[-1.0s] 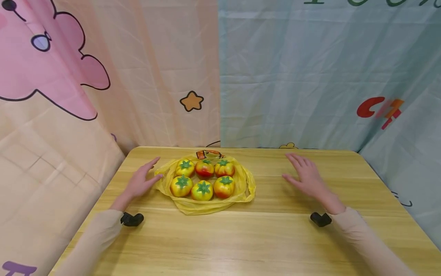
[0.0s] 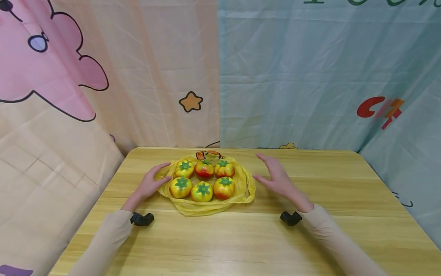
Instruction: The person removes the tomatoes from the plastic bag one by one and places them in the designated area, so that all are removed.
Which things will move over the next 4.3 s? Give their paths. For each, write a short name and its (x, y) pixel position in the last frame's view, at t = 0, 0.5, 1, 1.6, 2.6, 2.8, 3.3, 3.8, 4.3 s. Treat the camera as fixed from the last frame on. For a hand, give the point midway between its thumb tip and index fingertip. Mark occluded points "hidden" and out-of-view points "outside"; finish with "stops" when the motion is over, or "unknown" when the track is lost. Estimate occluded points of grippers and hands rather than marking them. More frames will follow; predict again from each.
right hand: (254, 166) (241, 165) (232, 171) (225, 182) (224, 188) stops

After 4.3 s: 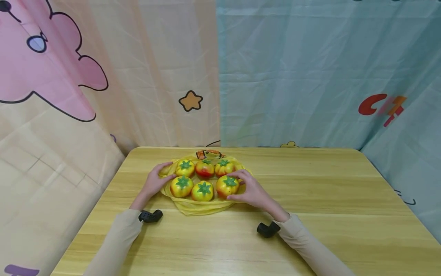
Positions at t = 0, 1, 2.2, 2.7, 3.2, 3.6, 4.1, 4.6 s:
yellow-red tomato: (228, 186) (247, 177) (274, 169) (268, 165) (266, 167) stops
right hand: (226, 188) (245, 179) (274, 169) (268, 165) (265, 166) (264, 167) (266, 167) (267, 165)

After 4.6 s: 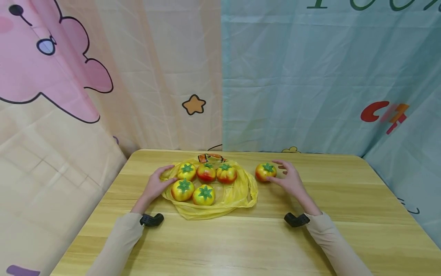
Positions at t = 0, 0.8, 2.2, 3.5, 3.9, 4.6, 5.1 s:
ribbed yellow-red tomato: (226, 173) (226, 173) (226, 173) (227, 173) (232, 174) (248, 176) (269, 176)
right hand: (269, 169) (246, 166) (225, 170) (225, 174) (230, 175) (247, 177) (269, 177)

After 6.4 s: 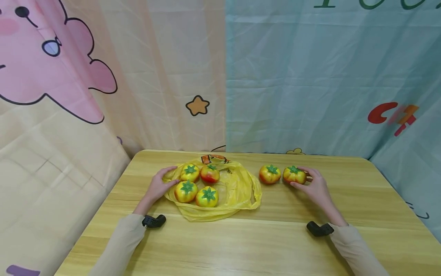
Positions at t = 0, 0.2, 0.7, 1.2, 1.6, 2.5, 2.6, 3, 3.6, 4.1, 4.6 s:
right hand: (295, 176) (294, 176) (294, 176) (295, 176) (297, 174) (286, 168) (283, 168) (263, 172) (234, 182) (220, 187) (210, 190)

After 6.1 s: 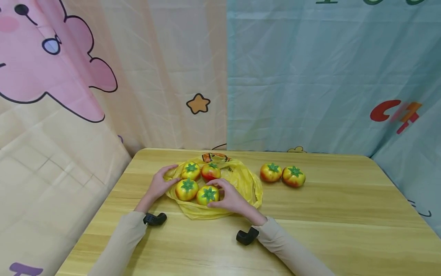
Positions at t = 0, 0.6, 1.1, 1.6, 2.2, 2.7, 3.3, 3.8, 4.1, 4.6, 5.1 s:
yellow-green tomato: (208, 195) (209, 195) (217, 190) (226, 188) (245, 184) (262, 182) (290, 181) (311, 179) (317, 181) stops
right hand: (205, 196) (206, 195) (213, 190) (223, 188) (242, 183) (260, 182) (288, 180) (310, 178) (316, 180) (323, 179) (321, 178)

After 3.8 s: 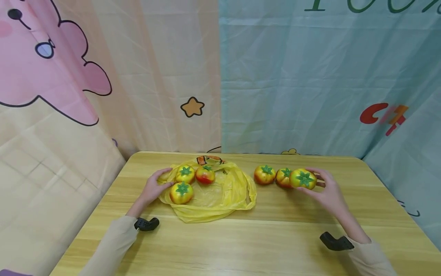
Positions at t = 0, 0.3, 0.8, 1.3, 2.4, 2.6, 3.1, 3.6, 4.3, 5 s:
yellow-green tomato: (303, 180) (309, 182) stops
right hand: (302, 179) (308, 181) (315, 180) (313, 179) (312, 173) (309, 170) (286, 170) (256, 170) (222, 170) (207, 167)

